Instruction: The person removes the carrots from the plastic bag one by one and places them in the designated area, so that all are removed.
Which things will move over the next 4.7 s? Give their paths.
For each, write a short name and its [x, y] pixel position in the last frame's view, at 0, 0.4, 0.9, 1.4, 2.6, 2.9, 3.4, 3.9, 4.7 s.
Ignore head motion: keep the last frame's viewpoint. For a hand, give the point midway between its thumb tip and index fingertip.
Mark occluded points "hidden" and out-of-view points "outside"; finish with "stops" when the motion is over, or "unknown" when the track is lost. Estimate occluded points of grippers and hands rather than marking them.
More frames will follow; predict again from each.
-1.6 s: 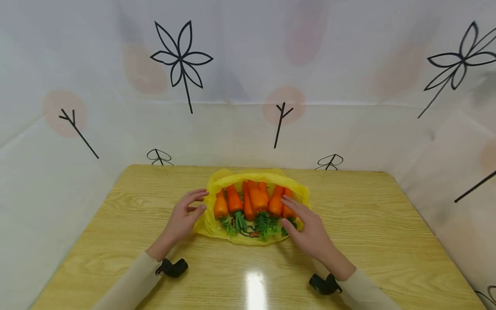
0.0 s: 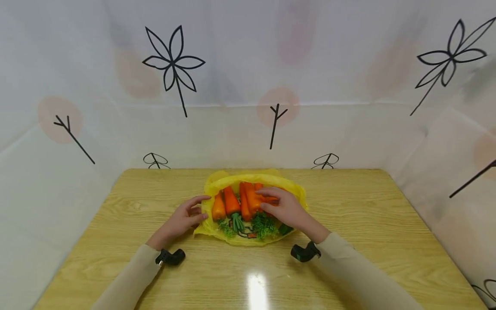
orange carrot with leafy top: [253, 199] [253, 198] [252, 198] [252, 198] [252, 199] [254, 198] [262, 202] [276, 206] [304, 209]
right hand: [264, 200] [261, 201] [258, 202] [256, 202] [259, 203] [262, 204] [273, 207] [289, 214] [320, 216]

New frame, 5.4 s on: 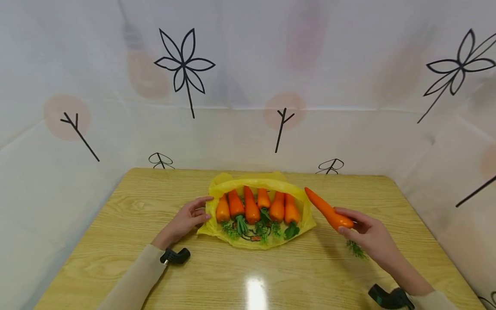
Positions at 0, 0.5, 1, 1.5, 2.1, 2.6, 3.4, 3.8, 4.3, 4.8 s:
orange carrot with leafy top: [329, 211] [330, 204] [320, 203] [317, 202] stops
right hand: [344, 220] [343, 211] [332, 207] [329, 207] [328, 205] [325, 203] [305, 204] [297, 210] [293, 215] [293, 217]

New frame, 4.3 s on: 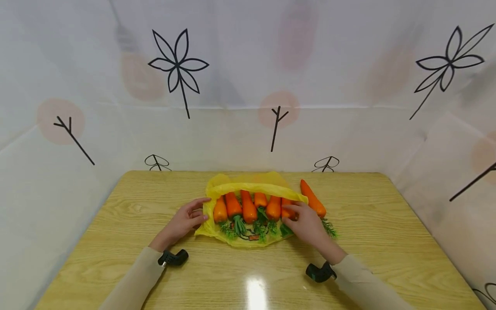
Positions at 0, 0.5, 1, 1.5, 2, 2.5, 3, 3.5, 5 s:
orange carrot with dark green leaves: [287, 208] [287, 208] [287, 207] [289, 206] [296, 208] [303, 213] [312, 215] [323, 214] [330, 202]
right hand: [290, 213] [290, 215] [292, 213] [296, 212] [305, 212] [316, 221] [330, 224] [344, 221] [345, 206]

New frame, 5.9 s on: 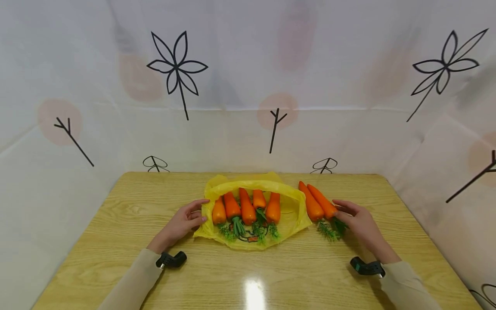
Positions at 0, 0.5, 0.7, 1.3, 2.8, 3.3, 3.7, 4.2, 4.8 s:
right hand: [341, 206] [342, 203] [337, 202] [319, 208] [277, 210] [273, 211] [274, 212] [276, 212] [281, 211]

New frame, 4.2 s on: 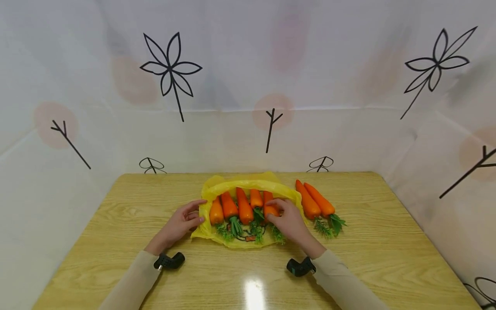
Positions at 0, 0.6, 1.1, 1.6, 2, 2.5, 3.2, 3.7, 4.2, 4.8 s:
orange carrot with feathery top: [270, 207] [273, 207] [278, 208] [284, 214] [293, 218] [305, 222] [322, 221] [338, 214] [342, 207] [338, 204]
right hand: [274, 211] [278, 210] [286, 214] [296, 221] [305, 224] [318, 229] [341, 228] [354, 220] [357, 211] [353, 207]

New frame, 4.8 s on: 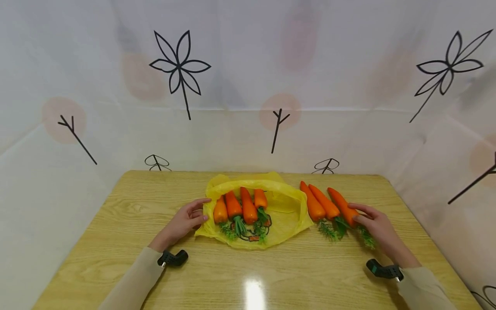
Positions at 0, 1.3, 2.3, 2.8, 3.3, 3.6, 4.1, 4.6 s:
right hand: [358, 210] [358, 206] [337, 206] [316, 208] [298, 208] [288, 207] [275, 204] [267, 201]

